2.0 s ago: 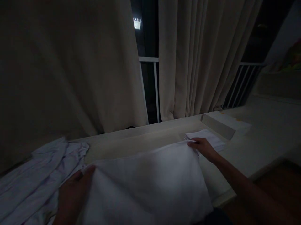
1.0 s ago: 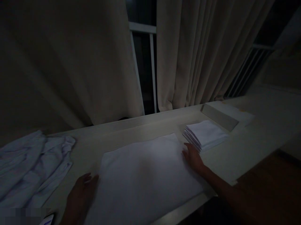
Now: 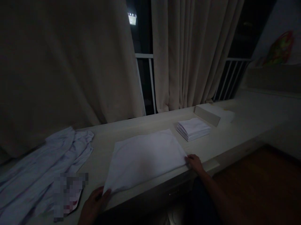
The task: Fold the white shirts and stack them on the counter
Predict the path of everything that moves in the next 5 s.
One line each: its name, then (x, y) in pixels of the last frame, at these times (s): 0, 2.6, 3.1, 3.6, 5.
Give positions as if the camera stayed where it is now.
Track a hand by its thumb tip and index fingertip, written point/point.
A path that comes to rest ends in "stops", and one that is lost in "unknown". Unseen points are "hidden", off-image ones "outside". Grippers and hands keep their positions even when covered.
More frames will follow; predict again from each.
right hand: (187, 157)/(186, 158) (189, 169)/(183, 167) (161, 178)/(157, 170) (138, 203)/(141, 180) (166, 172)/(168, 159)

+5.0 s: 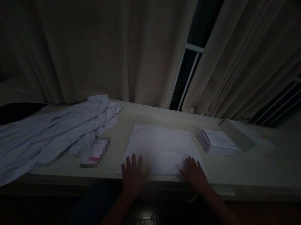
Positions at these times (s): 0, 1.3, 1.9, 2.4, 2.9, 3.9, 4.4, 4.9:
left hand: (149, 169)/(141, 156) (142, 170)/(129, 159) (143, 169)/(130, 159) (143, 170)/(130, 159) (141, 160)/(133, 150) (135, 168)/(138, 155) unknown
right hand: (180, 172)/(184, 160) (122, 153)/(123, 145) (122, 134)/(127, 128) (129, 140)/(130, 132) (156, 160)/(156, 151) (190, 171)/(194, 161) (198, 170)/(200, 160) (189, 156)/(194, 151)

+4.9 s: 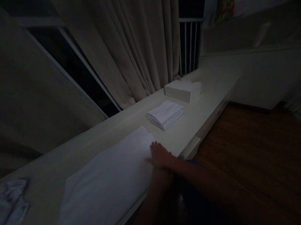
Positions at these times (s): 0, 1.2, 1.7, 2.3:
left hand: (174, 165)/(173, 152) (166, 174)/(166, 159) unknown
right hand: (145, 160)/(151, 146) (137, 151)/(138, 140) (162, 178)/(158, 161) (159, 168)/(158, 160)

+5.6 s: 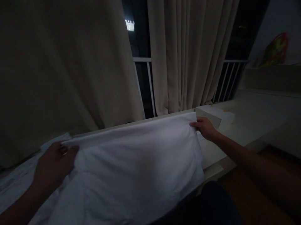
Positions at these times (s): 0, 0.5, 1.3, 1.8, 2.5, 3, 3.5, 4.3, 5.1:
white shirt: (139, 167) (147, 161) (147, 168) (147, 168) (148, 168) (147, 166) (146, 167) stops
left hand: (80, 145)/(74, 146) (119, 157)/(118, 156) (149, 187)/(148, 189) (150, 184)/(148, 188) (150, 186)/(148, 188) (150, 186)/(149, 189) (150, 186)/(149, 189) (146, 186)/(147, 184) (141, 203)/(143, 195)
right hand: (190, 123)/(188, 122) (170, 143)/(170, 139) (167, 179)/(167, 179) (165, 178)/(168, 175) (173, 182)/(168, 177) (173, 185)/(168, 182) unknown

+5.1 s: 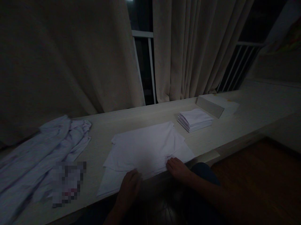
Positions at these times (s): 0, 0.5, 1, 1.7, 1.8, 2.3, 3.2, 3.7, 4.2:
left hand: (139, 181)/(141, 175) (152, 185)/(157, 178) (154, 182)/(159, 178) (152, 182)/(156, 171) (155, 180)/(155, 167) (149, 172)/(146, 161) (113, 159)/(111, 162) (111, 155)/(112, 156) (116, 157)/(112, 158)
right hand: (170, 170)/(167, 168) (159, 175)/(159, 175) (159, 176)/(158, 174) (160, 172)/(158, 163) (159, 176)/(157, 161) (163, 166)/(162, 156) (166, 147)/(167, 144) stops

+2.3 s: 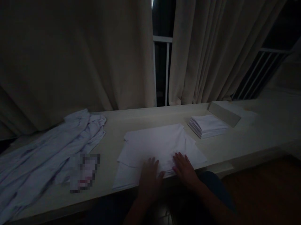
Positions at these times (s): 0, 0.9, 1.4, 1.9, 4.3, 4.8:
left hand: (160, 172)/(158, 160) (125, 154)/(123, 157) (125, 150)/(125, 151) (128, 152)/(124, 153) unknown
right hand: (174, 168)/(173, 158) (177, 150)/(178, 146) stops

